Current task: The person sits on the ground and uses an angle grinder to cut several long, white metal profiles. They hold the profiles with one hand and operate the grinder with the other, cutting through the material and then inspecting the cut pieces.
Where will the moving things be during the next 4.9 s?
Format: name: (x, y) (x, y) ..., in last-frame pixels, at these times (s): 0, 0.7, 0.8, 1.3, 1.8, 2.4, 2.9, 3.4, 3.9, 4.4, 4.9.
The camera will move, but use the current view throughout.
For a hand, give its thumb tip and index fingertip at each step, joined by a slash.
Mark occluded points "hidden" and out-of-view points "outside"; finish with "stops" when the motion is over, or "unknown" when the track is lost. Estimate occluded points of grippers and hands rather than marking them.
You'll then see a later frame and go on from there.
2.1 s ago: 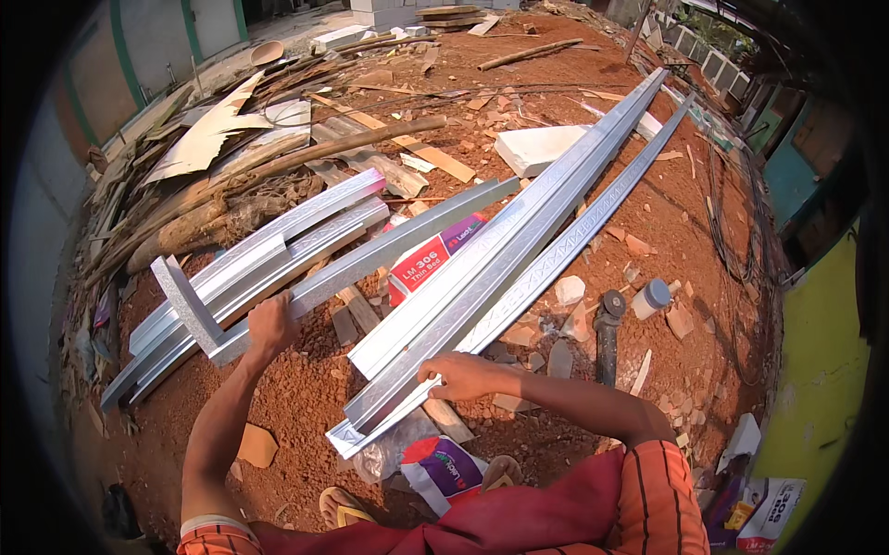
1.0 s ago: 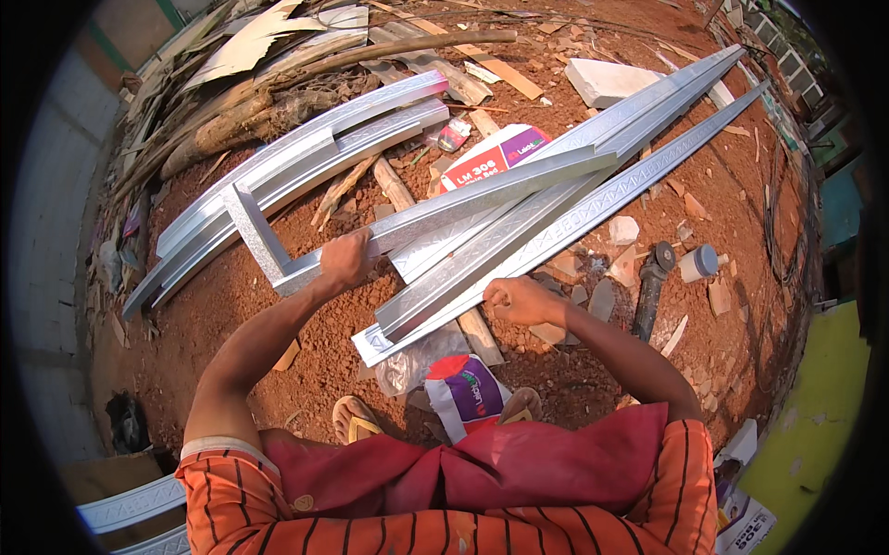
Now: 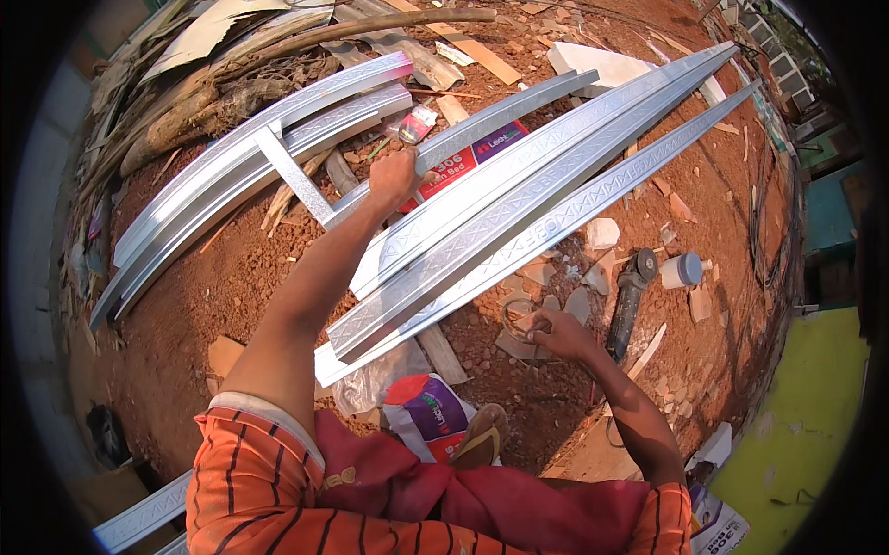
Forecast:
L-shaped bent metal profile: (442, 147) (416, 169) (424, 169) (421, 170) (418, 152) (463, 141) (601, 97) (596, 107) stops
angle grinder: (629, 298) (629, 298) (629, 298) (629, 298) (629, 298) (629, 298) (629, 298) (627, 295) (612, 314) (568, 336) (570, 334)
white metal channel profile: (250, 180) (250, 180) (250, 180) (250, 180) (250, 180) (250, 180) (250, 180) (250, 180) (221, 199) (237, 200) (251, 224)
white metal channel profile: (257, 191) (257, 191) (257, 191) (257, 191) (257, 191) (257, 191) (257, 191) (257, 191) (257, 191) (251, 207) (272, 244)
left hand: (440, 181)/(411, 165) (328, 154)/(304, 129) (310, 151)/(269, 139) (311, 171)/(300, 161) (366, 120)/(318, 77) (381, 93)/(337, 79) (601, 138)/(559, 105) (283, 177)/(286, 144) (217, 231)/(211, 207) (223, 227)/(222, 213) (214, 255)/(220, 244)
right hand: (532, 337)/(534, 322) (603, 337)/(626, 326) (607, 344)/(634, 330) (604, 337)/(635, 325) (496, 225)/(490, 216) (496, 225)/(474, 219) (574, 310)/(563, 309) (605, 326)/(628, 321) (600, 359)/(614, 350) (559, 377)/(569, 365) (554, 374)/(563, 365)

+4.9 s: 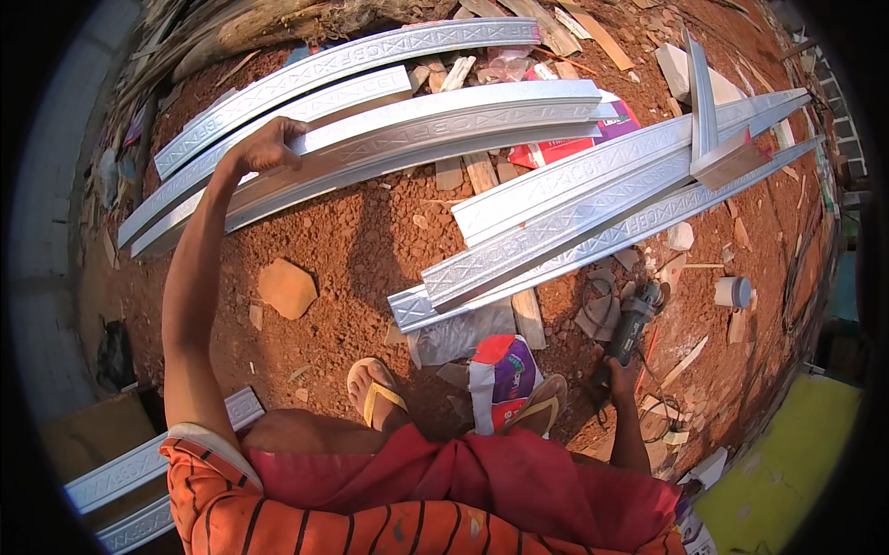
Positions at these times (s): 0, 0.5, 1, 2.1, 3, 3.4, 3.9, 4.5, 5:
angle grinder: (632, 323) (630, 324) (629, 327) (548, 233) (538, 246) (523, 255) (510, 259) (503, 264) (503, 267)
white metal channel profile: (368, 136) (313, 72) (411, 193) (423, 241) (423, 241) (428, 224) (415, 224) (413, 223) (407, 224)
white metal channel profile: (375, 165) (344, 129) stops
left hand: (294, 167)/(302, 156) (294, 99)/(279, 93) (393, 231)/(366, 210) (501, 313)/(505, 305) (505, 326)/(489, 312) (378, 242)/(392, 186) (365, 251)/(372, 192) (373, 249)/(375, 189) (375, 253)/(376, 191)
right hand: (608, 358)/(615, 351) (605, 358)/(615, 350) (610, 342)/(620, 335) (501, 267)/(516, 232) (500, 270)/(518, 244) (496, 287)/(510, 259) (485, 290)/(502, 264) (482, 294)/(499, 267) (484, 296)/(498, 271)

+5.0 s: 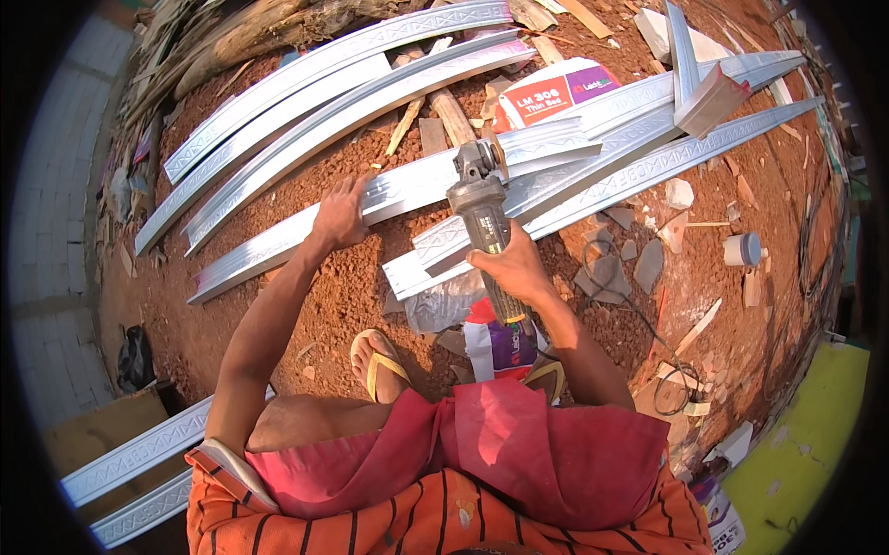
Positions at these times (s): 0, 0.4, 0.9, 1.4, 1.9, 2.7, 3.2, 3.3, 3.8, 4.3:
angle grinder: (485, 222) (487, 221) (490, 222) (492, 220) (492, 221) (487, 217) (482, 208) (481, 205) (478, 197) (478, 197)
left hand: (373, 231)/(369, 173) (358, 220)/(371, 172) (355, 219)/(372, 173) (356, 221)/(373, 172) (367, 224)/(374, 170) (358, 222)/(374, 169) (363, 219)/(375, 173) (367, 220)/(375, 175) (351, 211)/(379, 170) (351, 210)/(378, 170)
right hand: (473, 256)/(488, 234) (475, 255)/(489, 233) (479, 255)/(491, 234) (479, 253)/(493, 233) (479, 254)/(493, 233) (478, 250)/(490, 230) (473, 244)/(487, 223) (472, 242)/(485, 222) (470, 236)/(486, 215) (469, 234)/(484, 215)

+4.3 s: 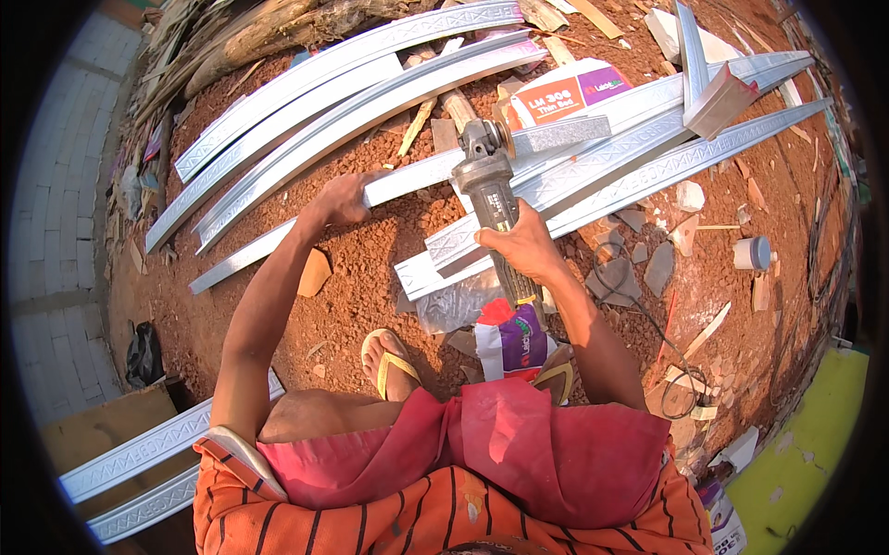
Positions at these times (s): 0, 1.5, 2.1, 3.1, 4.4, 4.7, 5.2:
white metal channel profile: (400, 182) (399, 179) (399, 179) (398, 179) (407, 201) stops
left hand: (363, 210)/(390, 170) (361, 206)/(385, 173) (362, 207)/(383, 172) (362, 207)/(388, 166) (396, 218)/(378, 192) stops

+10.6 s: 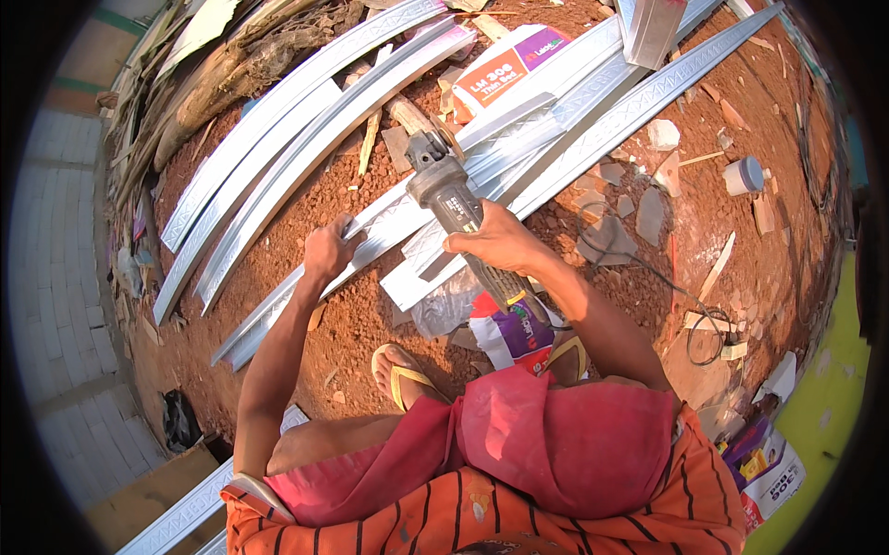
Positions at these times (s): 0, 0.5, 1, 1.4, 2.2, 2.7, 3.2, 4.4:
angle grinder: (454, 204) (452, 207) (451, 206) (451, 205) (452, 203) (523, 185) (537, 179) (582, 170)
white metal channel profile: (379, 226) (381, 223) (379, 223) (379, 224) (382, 223) (377, 216) (394, 206) (318, 189)
left hand: (365, 233)/(350, 228) (362, 233)/(348, 229) (359, 236)/(345, 231) (358, 237)/(345, 230) (361, 234)/(346, 228) (361, 217)/(351, 199) (369, 261)/(338, 200) (292, 228)/(292, 168)
right hand: (451, 245)/(459, 229) (448, 247)/(469, 234) (447, 245)/(470, 240) (447, 250)/(467, 235) (449, 248)/(464, 232) (508, 221)/(520, 193) (522, 214)/(525, 195) (569, 203)/(571, 192)

